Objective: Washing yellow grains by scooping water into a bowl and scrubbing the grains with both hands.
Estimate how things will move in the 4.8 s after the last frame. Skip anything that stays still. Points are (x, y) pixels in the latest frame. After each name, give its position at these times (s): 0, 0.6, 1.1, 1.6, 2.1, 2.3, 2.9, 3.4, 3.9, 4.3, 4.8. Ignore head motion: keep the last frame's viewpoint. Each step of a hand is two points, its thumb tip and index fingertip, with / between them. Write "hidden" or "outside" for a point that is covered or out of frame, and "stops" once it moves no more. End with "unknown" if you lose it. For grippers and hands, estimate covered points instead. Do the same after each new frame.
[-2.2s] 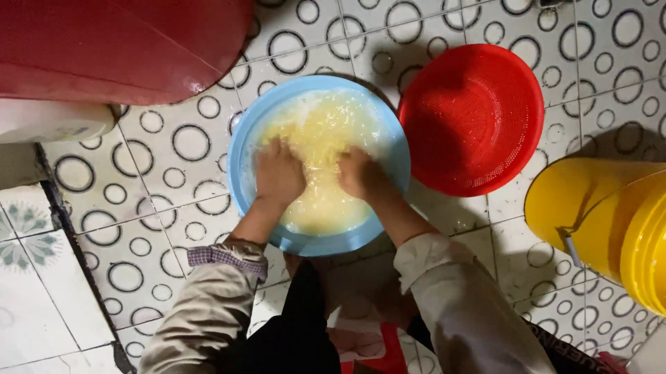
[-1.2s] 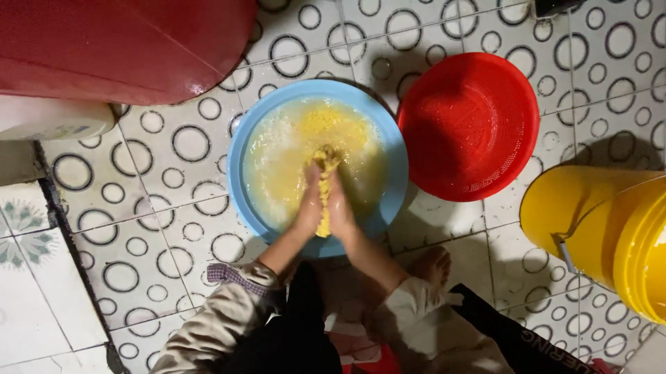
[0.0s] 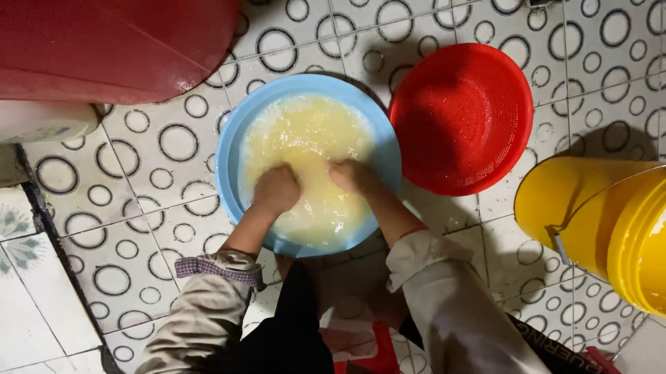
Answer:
yellow grains: (312, 171) (324, 178) (317, 187) (305, 157) (310, 170) (313, 166) (313, 170) (319, 179) (313, 164) (317, 176) (326, 188)
left hand: (294, 181)/(289, 182) (310, 161)/(315, 157) (307, 158)/(320, 156) (307, 159)/(301, 143) (296, 186)/(290, 183) (311, 180)/(298, 189) (298, 167)/(304, 157) (305, 161)/(320, 155) (312, 166)/(308, 154) (297, 178)/(293, 184) (310, 168)/(317, 169)
right hand: (325, 163)/(332, 169) (340, 168)/(338, 164) (332, 161)/(317, 159) (312, 149)/(320, 158) (329, 169)/(336, 175) (331, 162)/(328, 174) (324, 182)/(320, 162) (328, 179)/(320, 175) (316, 155)/(326, 171) (331, 182)/(337, 181) (330, 155)/(329, 163)

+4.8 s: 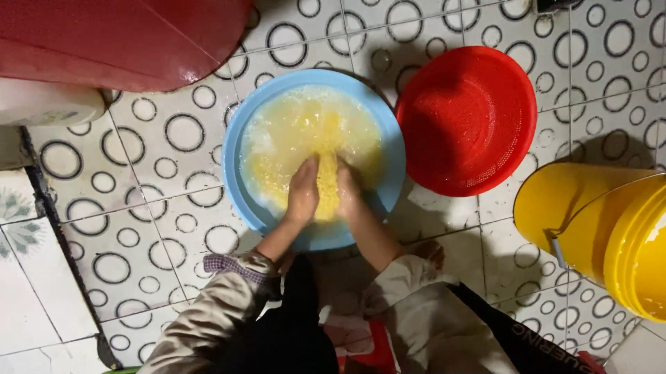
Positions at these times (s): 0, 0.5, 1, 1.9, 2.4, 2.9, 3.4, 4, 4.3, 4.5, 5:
yellow grains: (327, 185) (320, 182) (324, 167) (319, 188) (320, 169) (327, 169) (316, 159) (323, 170) (321, 181) (317, 178) (332, 165)
left hand: (312, 164)/(318, 166) (301, 157)/(308, 142) (320, 158)/(318, 147) (300, 165)/(306, 179) (306, 167)/(321, 149) (314, 160)/(317, 143) (298, 174)/(289, 155) (317, 166)/(306, 172) (313, 180)/(318, 162) (319, 172)/(320, 147) (310, 153)/(314, 136)
right hand: (331, 153)/(330, 161) (324, 173)/(317, 173) (326, 164)/(321, 174) (335, 158)/(320, 169) (332, 177)/(333, 162) (332, 172)/(323, 160) (330, 159)/(336, 158) (326, 181)/(321, 188) (334, 172)/(328, 160) (326, 182)/(314, 172) (340, 157)/(326, 151)

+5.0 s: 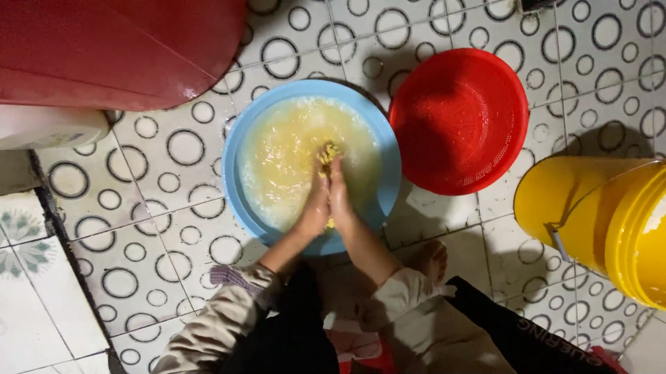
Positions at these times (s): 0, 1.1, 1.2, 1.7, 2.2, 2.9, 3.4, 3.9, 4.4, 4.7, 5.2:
yellow grains: (328, 166) (321, 186) (321, 190) (317, 177) (312, 187) (315, 175) (319, 182) (319, 171) (312, 173) (314, 169) (315, 182)
left hand: (305, 156)/(308, 138) (305, 164)/(305, 169) (301, 166)/(304, 165) (306, 172)/(313, 160) (302, 151)/(314, 147) (293, 173)/(289, 181) (300, 170)/(308, 165) (317, 170)/(307, 152) (315, 158)/(311, 145) (305, 181)/(297, 185) (313, 174)/(308, 193)
right hand: (335, 158)/(322, 153) (329, 161)/(318, 167) (331, 165)/(320, 168) (326, 164)/(317, 160) (319, 168)/(317, 177) (331, 171)/(337, 170) (328, 160)/(331, 163) (324, 168)/(324, 160) (323, 167)/(306, 173) (335, 172)/(327, 171) (329, 172)/(318, 179)

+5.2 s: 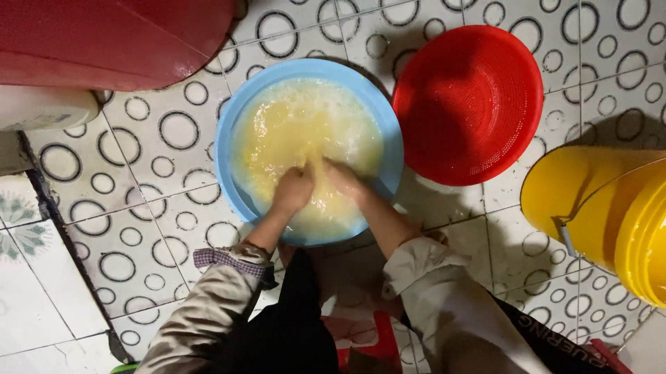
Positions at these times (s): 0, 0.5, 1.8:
yellow grains: (316, 171) (311, 168) (311, 151)
left hand: (314, 164)/(309, 183) (302, 159)/(310, 139) (306, 160)/(294, 140)
right hand: (331, 161)/(320, 167) (323, 157)/(329, 146) (325, 166)/(314, 159)

